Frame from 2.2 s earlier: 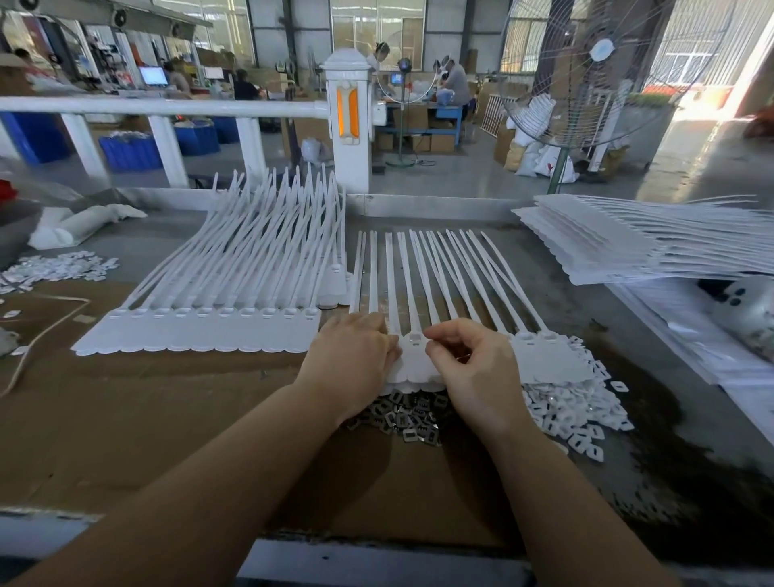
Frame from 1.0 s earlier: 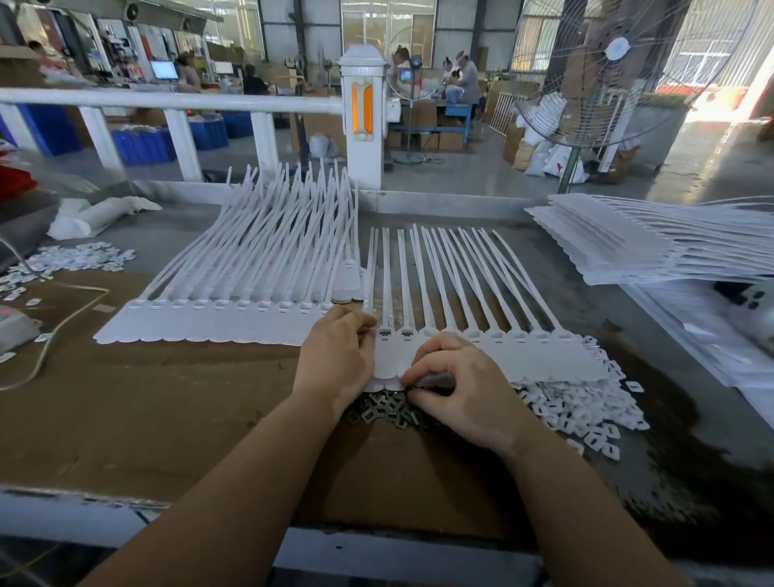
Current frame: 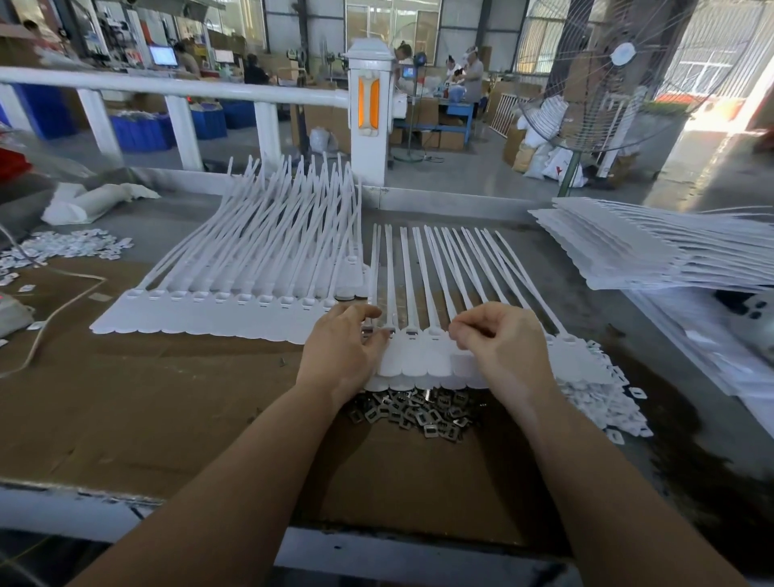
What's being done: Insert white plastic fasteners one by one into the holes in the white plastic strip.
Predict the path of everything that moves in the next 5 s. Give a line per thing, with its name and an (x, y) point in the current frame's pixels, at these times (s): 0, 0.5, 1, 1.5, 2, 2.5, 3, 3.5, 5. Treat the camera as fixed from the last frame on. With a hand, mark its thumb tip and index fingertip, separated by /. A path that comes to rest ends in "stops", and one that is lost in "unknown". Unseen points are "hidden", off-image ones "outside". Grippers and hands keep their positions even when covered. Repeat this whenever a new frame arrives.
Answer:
small metal fastener clip: (451, 328) (436, 328) stops
right hand: (452, 321)/(447, 321) (439, 312)/(432, 319) (435, 314)/(429, 323) (448, 313)/(433, 313) (456, 329)/(431, 320) (445, 328)/(433, 317) (452, 324)/(435, 323) (454, 330)/(434, 321) (461, 360)/(465, 363)

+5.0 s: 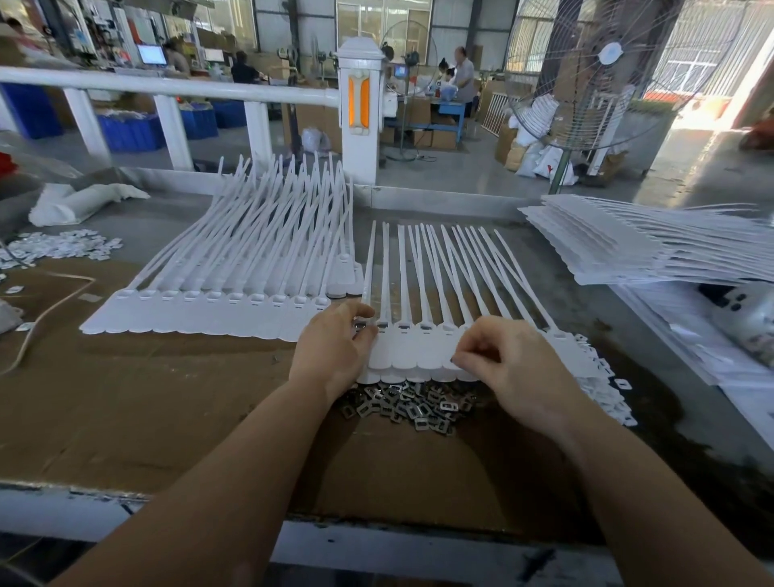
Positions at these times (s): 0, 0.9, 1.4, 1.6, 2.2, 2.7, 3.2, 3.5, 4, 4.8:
small metal fastener clip: (455, 361) (462, 347) (458, 351) (461, 351) (446, 326) stops
small metal fastener clip: hidden hidden hidden hidden hidden hidden (462, 351) (458, 355) (468, 352) (469, 326)
right hand: (450, 355)/(454, 358) (478, 335)/(466, 333) (466, 346)/(457, 354) (465, 332)/(456, 337) (456, 316)/(450, 313) (469, 325)/(447, 320) (473, 326)/(457, 325) (455, 349)/(449, 347) (476, 345)/(473, 350) (492, 324)/(477, 322)

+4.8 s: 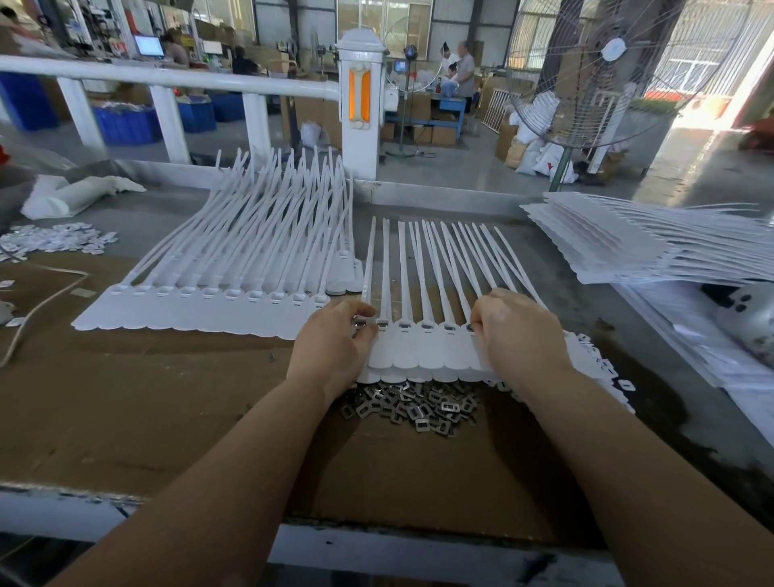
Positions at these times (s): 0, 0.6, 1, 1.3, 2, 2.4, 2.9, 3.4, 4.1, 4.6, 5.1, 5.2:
small metal fastener clip: hidden hidden hidden hidden hidden (447, 401) (482, 350) (487, 347) (502, 323) (494, 328) stops
right hand: (496, 323)/(480, 320) (495, 337)/(470, 325) (502, 344)/(469, 319) (501, 339)/(470, 318) (442, 388)/(436, 381) (439, 393)/(437, 390) (475, 349)/(474, 343) (487, 342)/(476, 341) (505, 315)/(495, 318) (501, 315)/(488, 325) (510, 310)/(492, 313) (518, 316)/(491, 316)

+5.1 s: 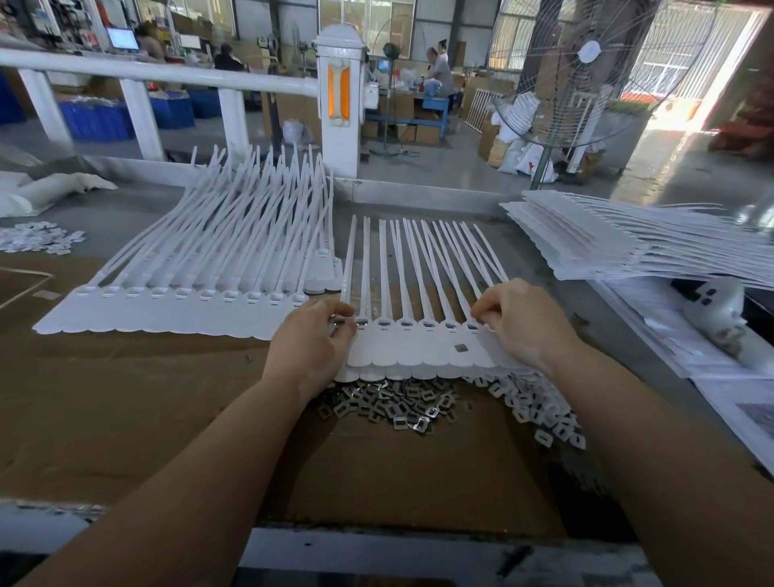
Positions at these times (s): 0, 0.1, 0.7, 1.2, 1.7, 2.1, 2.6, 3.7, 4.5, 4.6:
small metal fastener clip: (461, 347) (461, 347) (457, 350) (460, 368) (491, 323) (496, 314) (493, 317) (490, 328) stops
right hand: (487, 307)/(470, 310) (495, 312)/(469, 313) (458, 341)/(447, 337) (458, 363)/(451, 357) (496, 316)/(490, 323) (496, 317)/(490, 301) (495, 312)/(491, 307) (492, 319)/(486, 324) (461, 396)/(453, 390) (456, 412)/(450, 397)

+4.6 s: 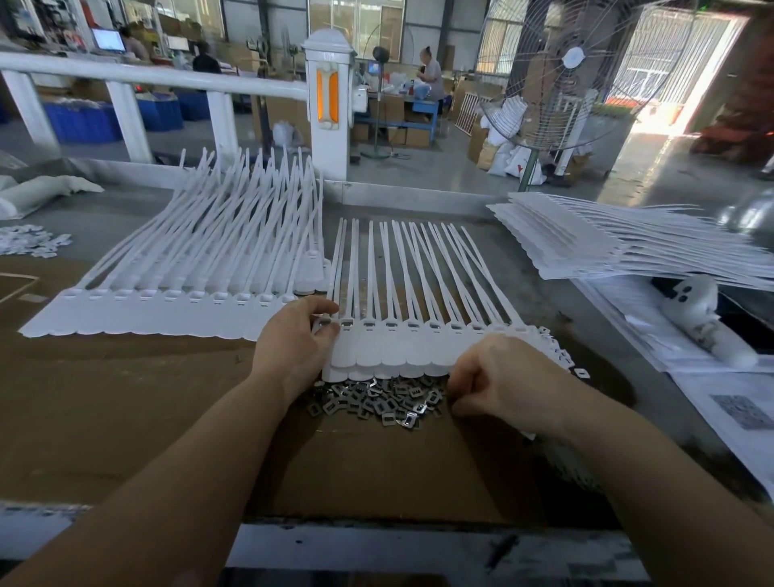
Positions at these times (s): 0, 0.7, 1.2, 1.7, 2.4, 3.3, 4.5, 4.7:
small metal fastener clip: hidden hidden hidden (424, 391) (437, 354) (438, 370) (504, 315) (501, 318)
right hand: (444, 407)/(437, 394) (424, 392)/(408, 387) (444, 345)/(436, 353) (419, 387)/(409, 376) (441, 346)/(430, 355) (439, 371)/(430, 365) (506, 315)/(501, 310) (503, 312)/(498, 312)

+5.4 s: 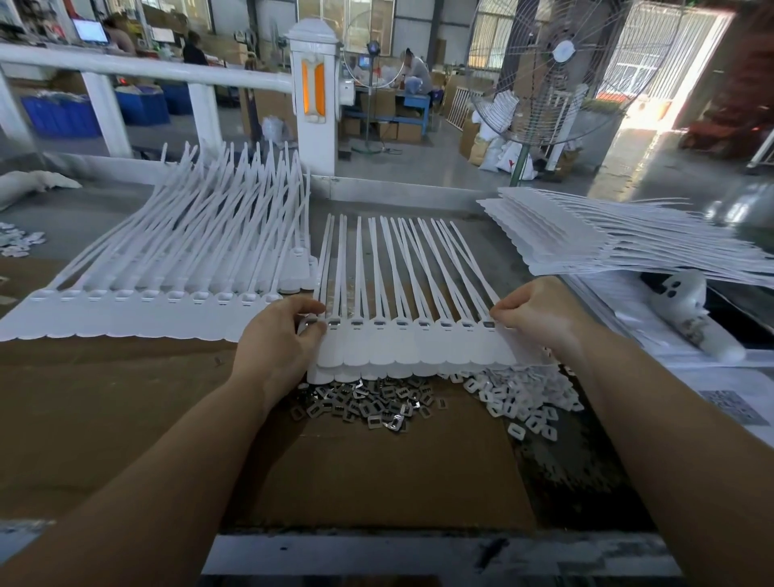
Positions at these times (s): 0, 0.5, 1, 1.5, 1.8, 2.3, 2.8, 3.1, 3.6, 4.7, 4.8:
small metal fastener clip: hidden hidden hidden hidden hidden hidden hidden (397, 385) (422, 343) (448, 326) (457, 328)
right hand: (495, 309)/(487, 311) (504, 312)/(483, 316) (514, 319)/(488, 318) (521, 319)/(486, 321) (519, 321)/(487, 321) (457, 331)/(443, 325) (392, 385)/(384, 374) (389, 374)/(382, 371) (421, 333)/(412, 343) (455, 331)/(446, 327) (461, 330)/(452, 327)

